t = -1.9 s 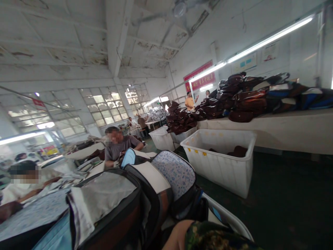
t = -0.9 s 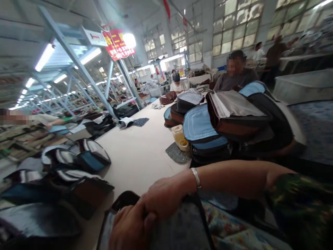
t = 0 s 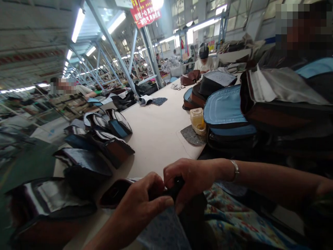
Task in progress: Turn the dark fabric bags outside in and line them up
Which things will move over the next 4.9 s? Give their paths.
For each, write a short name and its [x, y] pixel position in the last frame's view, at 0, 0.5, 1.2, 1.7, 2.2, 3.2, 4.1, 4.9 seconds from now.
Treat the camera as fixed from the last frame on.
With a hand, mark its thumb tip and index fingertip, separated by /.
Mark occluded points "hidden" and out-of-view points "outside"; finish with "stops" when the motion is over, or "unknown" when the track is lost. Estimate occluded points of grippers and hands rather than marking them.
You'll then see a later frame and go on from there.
dark bag with brown panel and blue-patterned lining: [159, 219] [167, 211] [172, 210] [175, 212] [178, 210] [175, 208] [176, 211] [174, 209]
left hand: [173, 199]/[165, 197] [170, 193]/[162, 206] [179, 204]/[177, 206] [182, 204]/[180, 209] [182, 200]/[183, 204] [175, 190]/[176, 196] [182, 194]/[185, 196] [185, 194]/[184, 200]
right hand: [180, 221]/[172, 191] [180, 216]/[171, 188] [189, 212]/[182, 196] [187, 202]/[181, 196] [192, 207]/[184, 192] [187, 187]/[183, 186] [189, 191]/[188, 189] [196, 193]/[195, 195]

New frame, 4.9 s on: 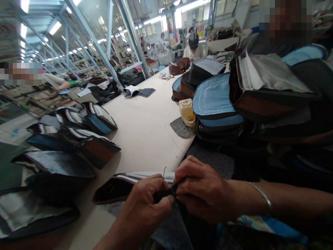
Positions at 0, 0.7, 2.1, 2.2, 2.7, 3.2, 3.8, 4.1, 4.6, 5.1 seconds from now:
left hand: [172, 197]/[171, 203] [174, 199]/[174, 205] [170, 196]/[173, 205] [170, 196]/[172, 206] [170, 197]/[175, 202] [170, 198]/[173, 207] [169, 196]/[169, 182] [178, 200]/[183, 195] [174, 200]/[182, 207] [172, 201]/[178, 206]
right hand: [184, 196]/[183, 199] [182, 192]/[183, 194] [191, 193]/[186, 195] [190, 192]/[186, 194] [182, 195]/[182, 197] [191, 193]/[187, 195] [193, 196]/[189, 199] [193, 195]/[188, 197] [183, 207]/[181, 196] [186, 197]/[180, 198]

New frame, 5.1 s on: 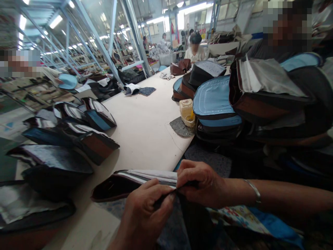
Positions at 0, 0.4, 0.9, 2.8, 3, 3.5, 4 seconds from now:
dark bag with brown panel and blue-patterned lining: [155, 211] [161, 216] [168, 212] [151, 183] [140, 212] [134, 233] [140, 231]
left hand: [171, 195]/[177, 200] [173, 186]/[159, 204] [178, 199]/[165, 214] unknown
right hand: [184, 192]/[179, 193] [187, 194]/[180, 195] [188, 188]/[183, 193] [171, 196]/[152, 164] [167, 233]/[150, 190] outside/[140, 202] [149, 237]/[140, 213]

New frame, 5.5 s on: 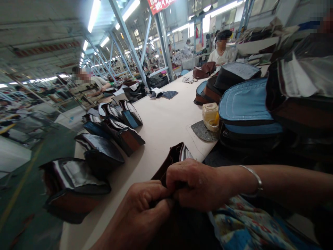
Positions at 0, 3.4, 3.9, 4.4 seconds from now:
dark bag with brown panel and blue-patterned lining: [177, 208] outside [283, 27] [243, 81]
right hand: [179, 199]/[175, 194] outside unknown

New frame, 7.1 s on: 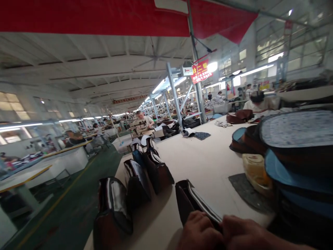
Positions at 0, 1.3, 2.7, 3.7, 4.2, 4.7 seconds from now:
dark bag with blue stripe and grey lining: [197, 210] outside outside outside outside outside
left hand: outside/[220, 242] outside outside outside outside outside

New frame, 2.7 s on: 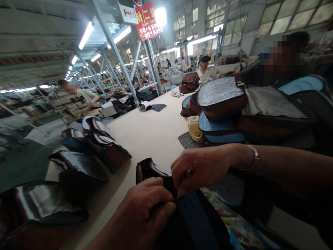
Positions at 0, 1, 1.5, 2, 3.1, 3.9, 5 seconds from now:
dark bag with blue stripe and grey lining: [182, 212] [147, 245] [150, 237] [151, 234] [154, 235] [155, 234] [142, 223]
left hand: [174, 200]/[172, 216] [135, 228]/[134, 234] [136, 224]/[134, 230] [136, 217]/[127, 238] [134, 223]/[138, 242] [140, 221]/outside [103, 196]/[104, 206]
right hand: [181, 197]/[182, 196] [147, 246]/[143, 212] [142, 225]/[143, 209] [146, 217]/[143, 211] [151, 224]/[154, 227] [146, 234]/[156, 223] [164, 182]/[171, 179]

